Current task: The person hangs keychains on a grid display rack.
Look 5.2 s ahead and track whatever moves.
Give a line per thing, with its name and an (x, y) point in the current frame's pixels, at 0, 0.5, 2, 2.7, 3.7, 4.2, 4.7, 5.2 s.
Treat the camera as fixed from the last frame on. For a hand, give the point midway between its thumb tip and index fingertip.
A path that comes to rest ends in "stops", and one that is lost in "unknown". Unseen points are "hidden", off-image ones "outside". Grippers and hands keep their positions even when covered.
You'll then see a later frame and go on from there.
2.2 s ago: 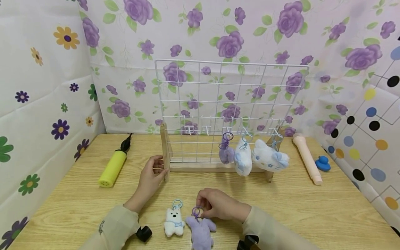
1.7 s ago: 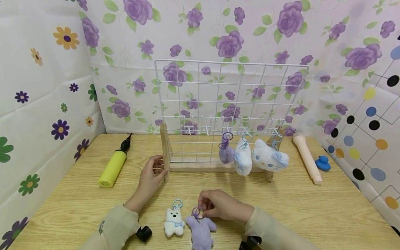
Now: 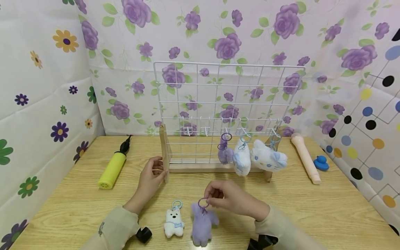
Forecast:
large purple plush keychain: (202, 223) (205, 197) (208, 154) (208, 155) (204, 153) stops
right hand: (203, 198) (206, 182) (210, 135) (209, 136) (209, 135) (209, 132) (211, 137) (206, 155)

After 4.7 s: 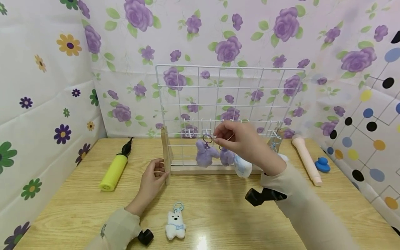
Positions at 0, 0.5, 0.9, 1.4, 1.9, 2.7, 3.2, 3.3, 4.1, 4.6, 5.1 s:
right hand: (212, 139) (208, 157) (203, 171) (195, 186) (187, 197) (178, 202) (176, 205) (176, 205) (177, 206) stops

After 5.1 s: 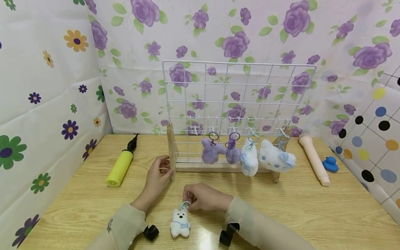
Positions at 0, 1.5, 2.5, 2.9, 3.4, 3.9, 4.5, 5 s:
white bear plush keychain: (180, 223) (196, 199) (198, 171) (196, 157) (195, 153) stops
right hand: (185, 204) (193, 183) (197, 149) (197, 136) (196, 133) (196, 133) (196, 131) (203, 135)

